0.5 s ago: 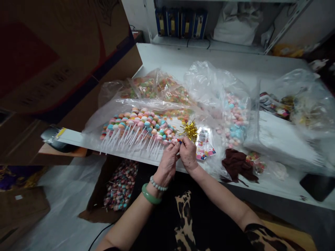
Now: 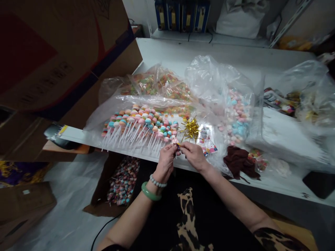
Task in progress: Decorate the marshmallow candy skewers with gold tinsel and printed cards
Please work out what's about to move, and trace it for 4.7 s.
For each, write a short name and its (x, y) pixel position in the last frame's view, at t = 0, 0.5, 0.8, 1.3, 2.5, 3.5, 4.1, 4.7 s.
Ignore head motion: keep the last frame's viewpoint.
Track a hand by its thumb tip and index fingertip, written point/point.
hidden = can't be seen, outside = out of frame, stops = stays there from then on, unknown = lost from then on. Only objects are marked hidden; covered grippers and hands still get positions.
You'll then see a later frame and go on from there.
marshmallow skewer in printed wrapper: (174, 137) (179, 132) (179, 136) (173, 139) (170, 138) (173, 140) (172, 140) (189, 174)
gold twist tie: hidden hidden hidden hidden (184, 131) (172, 148) (173, 148) (173, 168)
left hand: (181, 144)/(179, 148) (183, 144)/(182, 142) (192, 147)/(191, 146) (185, 153)/(186, 149) (167, 147)/(166, 154) (174, 146)/(173, 151) (172, 145)/(170, 152) (175, 168)/(170, 171)
right hand: (181, 148)/(180, 150) (184, 143)/(181, 142) (188, 139)/(186, 142) (178, 153)/(182, 155) (185, 137)/(182, 138) (176, 150)/(171, 152) (176, 149)/(175, 151) (176, 169)/(172, 170)

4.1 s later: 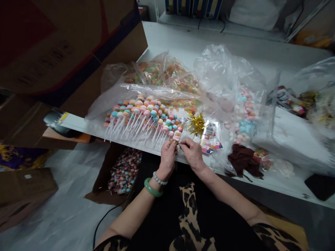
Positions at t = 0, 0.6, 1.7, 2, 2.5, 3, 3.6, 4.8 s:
marshmallow skewer in printed wrapper: (177, 135) (196, 170) (175, 150) (170, 166) (149, 178) hidden hidden hidden
gold twist tie: (178, 143) (178, 163) (178, 144) hidden hidden hidden hidden hidden
clear printed candy wrapper: hidden hidden hidden hidden hidden (208, 136) (209, 141) (241, 152)
left hand: (178, 140)/(175, 147) (182, 164)/(176, 167) (180, 156)/(180, 156) (170, 163)/(169, 164) (141, 188)/(142, 189) (144, 168)/(143, 169) (209, 152)/(207, 148) (245, 167)/(243, 161)
right hand: (180, 145)/(180, 146) (181, 164)/(177, 165) (180, 148)/(180, 149) (176, 165)/(177, 167) (156, 174)/(157, 176) (209, 139)/(212, 136) (222, 137)/(221, 141) (249, 156)/(247, 153)

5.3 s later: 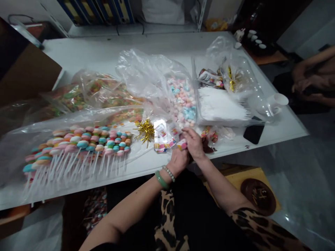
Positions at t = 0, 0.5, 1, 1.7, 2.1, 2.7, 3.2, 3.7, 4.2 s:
clear printed candy wrapper: (178, 139) (157, 148) (157, 148) (150, 156) (145, 158) (145, 158) (140, 161) (129, 160) (106, 169)
dark brown cloth: (203, 145) (190, 148) stops
left hand: (188, 151)/(190, 150) (188, 148)/(188, 148) (147, 172)/(153, 163) (136, 157)/(139, 157) (128, 155)/(132, 156) (121, 154)/(125, 154) (117, 155)/(116, 157) (106, 164)/(113, 169) (73, 174)/(77, 176)
right hand: (186, 133)/(182, 130) (191, 138)/(194, 141) (176, 144)/(171, 140) (141, 160)/(145, 159) (133, 158)/(142, 162) (129, 159)/(135, 158) (125, 168)/(129, 165) (113, 163)/(120, 167) (112, 157)/(114, 162)

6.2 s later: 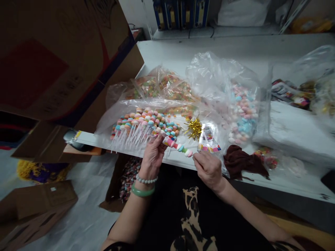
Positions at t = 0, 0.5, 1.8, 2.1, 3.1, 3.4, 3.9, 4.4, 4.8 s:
clear printed candy wrapper: (156, 137) (163, 136) (153, 136) (161, 137) (161, 137) (162, 137) (162, 136) (158, 139) (167, 135)
pastel marshmallow skewer: (177, 146) (172, 144) (162, 141) (164, 140) (164, 139) (164, 139) (164, 138) (161, 140) (167, 135)
left hand: (163, 134)/(161, 133) (171, 140)/(171, 138) (157, 134)/(160, 137) (164, 136)/(167, 139) (166, 138)/(167, 137) (171, 139)/(171, 138) (171, 139)/(169, 135) (164, 137)/(163, 137) (176, 144)/(177, 146)
right hand: (195, 159)/(191, 161) (185, 159)/(184, 158) (179, 148)/(178, 149) (178, 151)/(178, 150) (176, 144)/(179, 150) (176, 143)/(179, 151) (176, 145)/(179, 151) (178, 151)/(177, 154) (178, 147)/(178, 151)

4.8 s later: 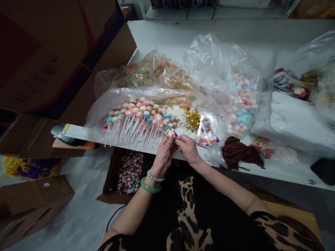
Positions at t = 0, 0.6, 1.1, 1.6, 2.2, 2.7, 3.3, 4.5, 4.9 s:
left hand: (174, 136)/(175, 139) (174, 142)/(175, 145) (170, 139)/(170, 140) (176, 142)/(177, 145) (174, 140)/(170, 142) (174, 137)/(173, 143) (173, 141)/(173, 139) (177, 139)/(179, 141) (178, 143)/(177, 145)
right hand: (176, 140)/(175, 144) (178, 142)/(176, 145) (178, 140)/(178, 144) (177, 138)/(180, 145) (179, 140)/(177, 146) (178, 147)/(176, 147) (179, 140)/(179, 144) (181, 143)/(178, 143) (182, 145)/(182, 146)

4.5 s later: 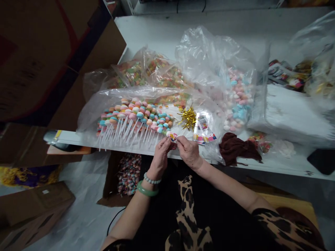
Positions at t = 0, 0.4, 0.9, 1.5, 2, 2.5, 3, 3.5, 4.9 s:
clear printed candy wrapper: (164, 132) (163, 132) (164, 132) (163, 132) (160, 137) (167, 133) (166, 135) (167, 137) (163, 132)
left hand: (173, 139)/(175, 141) (174, 143)/(174, 144) (178, 142)/(177, 143) (180, 143)/(180, 142) (176, 140)/(174, 135) (176, 142)/(173, 142) (176, 143)/(176, 142) (180, 149)/(180, 154) (173, 138)/(173, 137)

